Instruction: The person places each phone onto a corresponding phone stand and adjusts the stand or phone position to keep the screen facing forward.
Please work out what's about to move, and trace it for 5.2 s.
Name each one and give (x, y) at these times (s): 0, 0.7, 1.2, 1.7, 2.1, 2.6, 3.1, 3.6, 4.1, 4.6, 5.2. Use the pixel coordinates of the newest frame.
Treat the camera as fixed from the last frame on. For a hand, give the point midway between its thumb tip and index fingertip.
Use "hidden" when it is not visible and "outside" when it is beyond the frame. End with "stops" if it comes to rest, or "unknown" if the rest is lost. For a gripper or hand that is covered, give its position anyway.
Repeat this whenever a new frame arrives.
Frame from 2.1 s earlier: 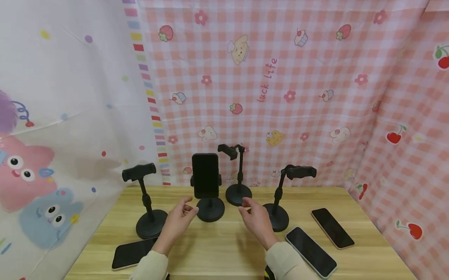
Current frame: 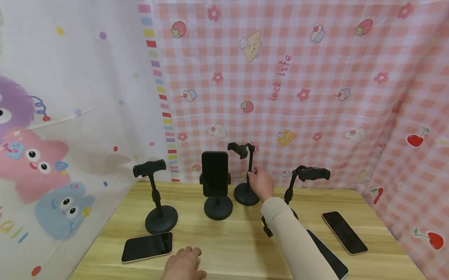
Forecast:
black phone stand: (250, 173) (249, 174) (249, 174) (251, 177) (252, 181) (252, 186) stops
left hand: (203, 261) (204, 261) (204, 262) (207, 264) (210, 266) (216, 265) (218, 265) (218, 265) (219, 266) (220, 269) (218, 272)
right hand: (249, 168) (246, 164) (247, 163) (250, 165) (250, 168) (249, 170) (248, 173) (248, 172) (246, 178) (248, 192) (242, 186)

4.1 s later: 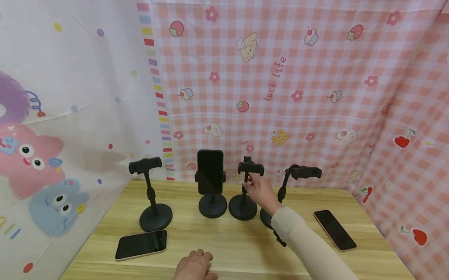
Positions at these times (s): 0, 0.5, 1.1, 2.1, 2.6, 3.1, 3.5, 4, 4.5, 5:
right hand: (241, 177) (242, 190) (237, 184) (244, 166) (245, 165) (245, 165) (247, 165) stops

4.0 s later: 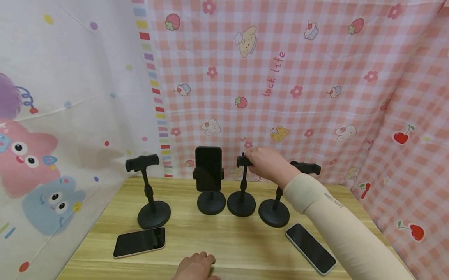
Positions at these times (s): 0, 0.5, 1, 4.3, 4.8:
right hand: (248, 164) (248, 163) (247, 162) (258, 167) (263, 186)

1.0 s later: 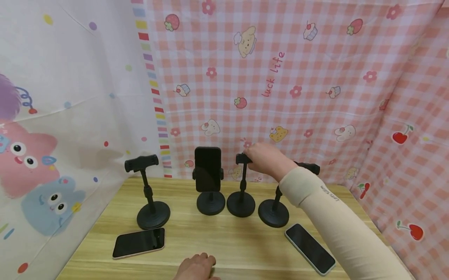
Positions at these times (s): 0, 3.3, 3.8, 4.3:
right hand: (247, 163) (257, 167) (262, 187) (272, 209)

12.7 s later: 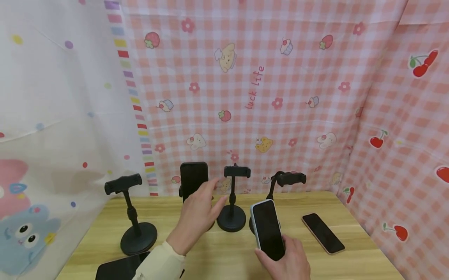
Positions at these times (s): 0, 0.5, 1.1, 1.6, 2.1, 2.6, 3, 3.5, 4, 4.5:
phone in light blue case: (268, 230) (265, 226) (263, 217) (263, 216) (260, 206) (254, 194) (250, 186) (243, 179) (241, 175) (241, 173)
left hand: (225, 185) (229, 171) (233, 167) (236, 171) (235, 168) (236, 173) (235, 174) (232, 176) stops
right hand: (266, 238) (263, 233) (260, 224) (260, 222) (256, 213) (250, 201) (244, 195) (240, 187) (238, 184) (237, 183)

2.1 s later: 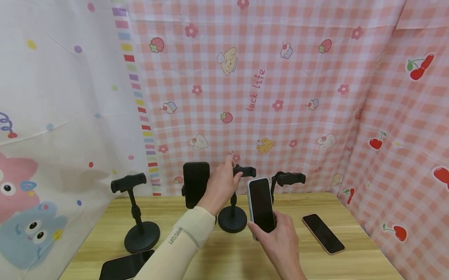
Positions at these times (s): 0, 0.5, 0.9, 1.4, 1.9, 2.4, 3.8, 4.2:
phone in light blue case: (261, 205) (255, 193) (250, 186) (244, 178) (243, 175) stops
left hand: (237, 168) (238, 173) (236, 174) (234, 176) (231, 176) (231, 177) (235, 181) (235, 181)
right hand: (256, 212) (251, 200) (245, 195) (241, 187) (239, 183) stops

